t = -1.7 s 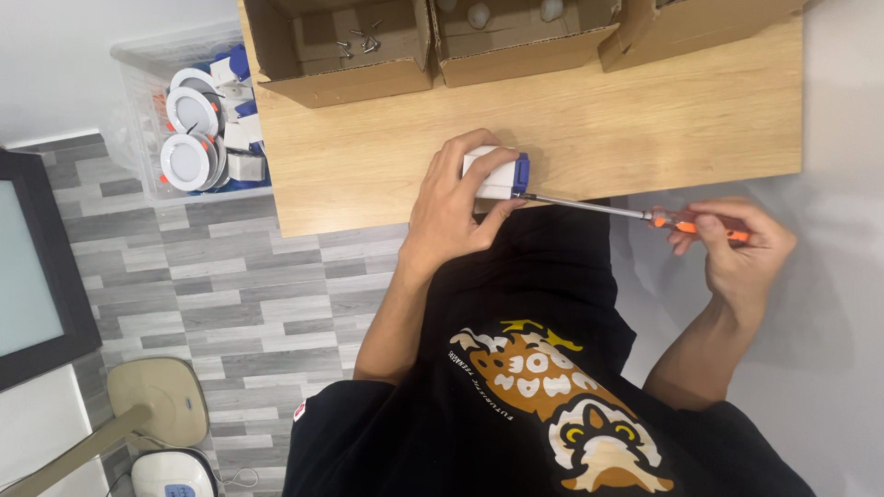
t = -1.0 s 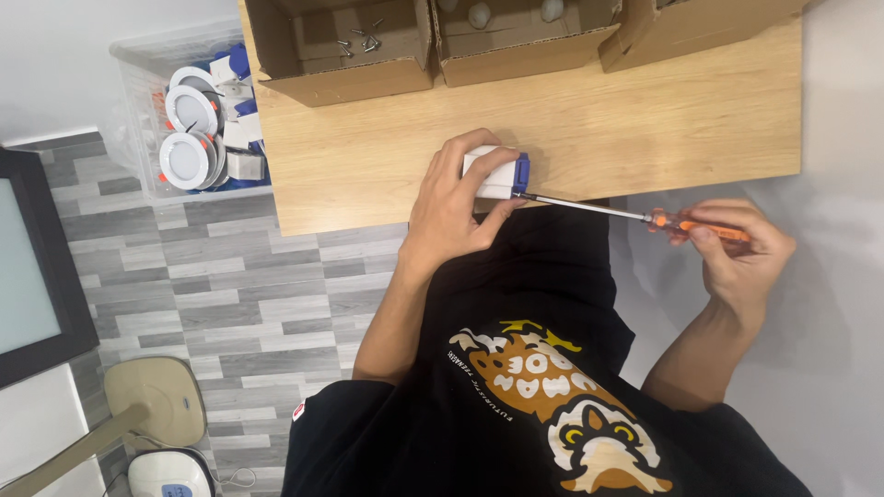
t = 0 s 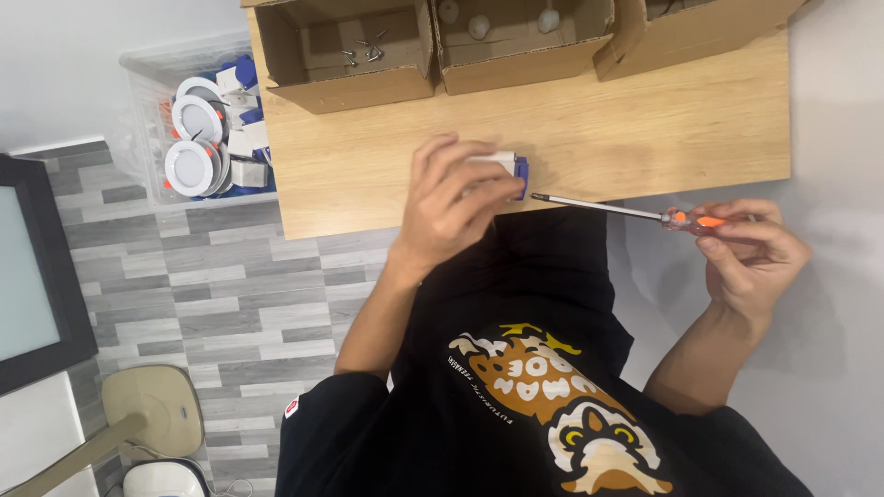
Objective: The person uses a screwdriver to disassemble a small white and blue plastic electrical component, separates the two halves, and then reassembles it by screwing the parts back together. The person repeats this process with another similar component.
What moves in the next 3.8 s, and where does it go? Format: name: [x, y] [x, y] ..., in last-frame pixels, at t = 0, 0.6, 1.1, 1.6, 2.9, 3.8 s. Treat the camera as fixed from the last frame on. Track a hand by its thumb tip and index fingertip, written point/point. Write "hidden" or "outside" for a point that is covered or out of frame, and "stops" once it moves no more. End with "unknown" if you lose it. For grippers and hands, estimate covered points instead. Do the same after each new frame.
orange-handled screwdriver: [660, 217] [668, 215] [677, 213] [668, 203] [647, 209] [645, 207]
small metal screw: [473, 149] [368, 45] hidden hidden hidden hidden
left hand: [515, 187]/[518, 185] [364, 27]/[354, 45] [528, 209]/[510, 142] [540, 199]/[524, 156] [530, 197]/[530, 155] [533, 197]/[531, 154]
right hand: [701, 238]/[719, 232] [712, 237]/[732, 234] [738, 234]/[750, 218] [753, 214]/[740, 205] [722, 207]/[707, 206] [689, 232]/[706, 217]

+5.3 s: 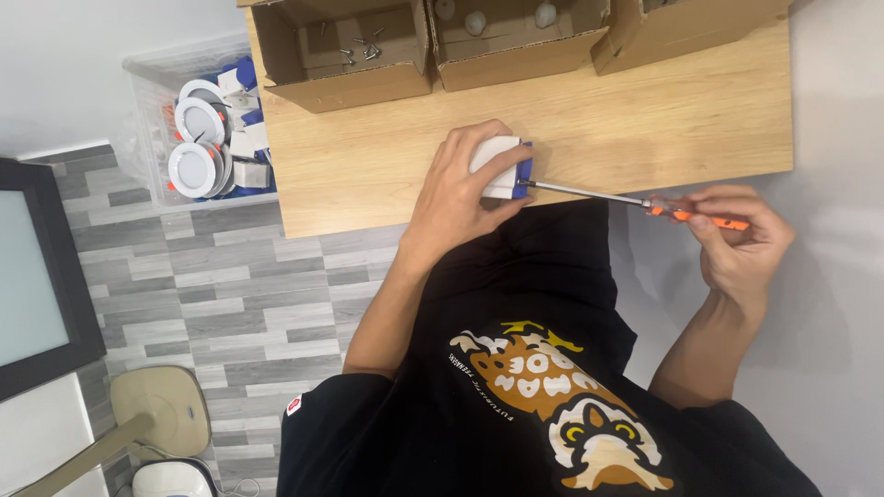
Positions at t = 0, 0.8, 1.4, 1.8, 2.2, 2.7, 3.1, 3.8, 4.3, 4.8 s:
orange-handled screwdriver: [644, 203] [647, 203] [650, 204] [643, 205] [648, 202] [646, 206] [644, 207] [648, 200] [650, 205] [661, 206]
left hand: [531, 192]/[529, 150] [534, 192]/[530, 150] [539, 198]/[530, 151] [518, 186]/[527, 150] [516, 185]/[527, 151] [516, 185]/[527, 151] [517, 185]/[529, 151] [518, 185]/[527, 151] [519, 183]/[528, 151] [529, 185]/[527, 179]
right hand: [691, 212]/[704, 209] [692, 222]/[712, 205] [700, 216]/[714, 205] [704, 199]/[694, 204] [691, 220]/[715, 205] [694, 217]/[711, 205] [719, 193]/[690, 191] [688, 217]/[709, 200] [706, 216]/[711, 203] [728, 223]/[729, 209]

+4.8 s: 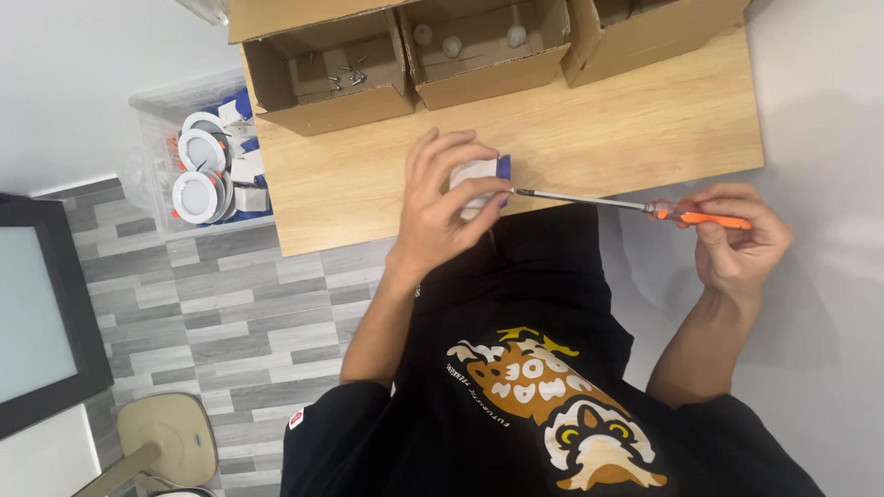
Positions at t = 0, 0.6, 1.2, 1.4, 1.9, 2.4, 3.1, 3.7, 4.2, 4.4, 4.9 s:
orange-handled screwdriver: [641, 207] [654, 191] [646, 195] [648, 194] [635, 199] [625, 196] [619, 194] stops
white and blue plastic electrical component: [479, 184] [476, 182] [480, 175] [480, 174] [473, 162] [474, 163] [479, 165] stops
left hand: [508, 192]/[505, 187] [368, 74]/[353, 82] [515, 191]/[488, 153] [513, 183]/[492, 149] [515, 181]/[488, 163] [510, 182]/[498, 161] [509, 186]/[507, 164] stops
right hand: [705, 221]/[706, 207] [708, 212]/[726, 207] [717, 213]/[732, 199] [724, 210]/[735, 201] [703, 212]/[715, 201] [693, 207]/[702, 195] [671, 211]/[688, 199] [671, 193]/[665, 197] [658, 216]/[679, 195] [672, 185]/[661, 195] [665, 216]/[682, 200]

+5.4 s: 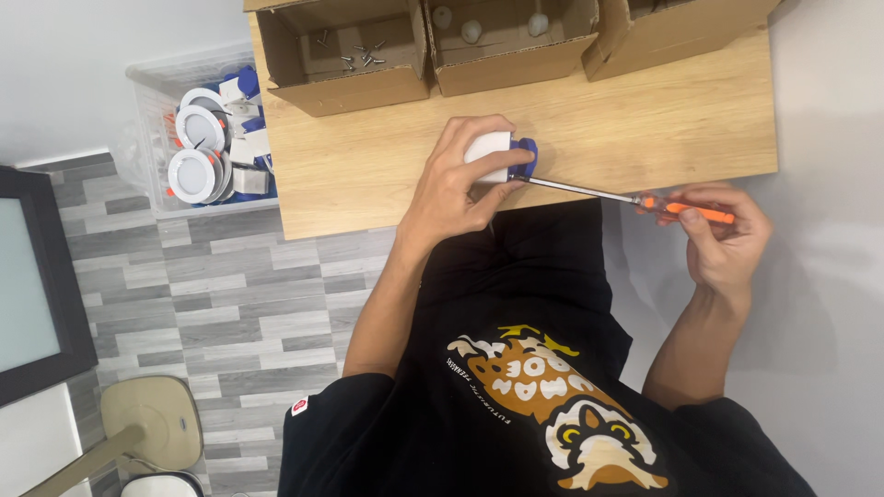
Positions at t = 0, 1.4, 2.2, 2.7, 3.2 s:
right hand: [685, 208]/[691, 199] [680, 214]/[694, 206] [667, 223]/[698, 207] [678, 214]/[685, 206] [686, 224]/[702, 215]

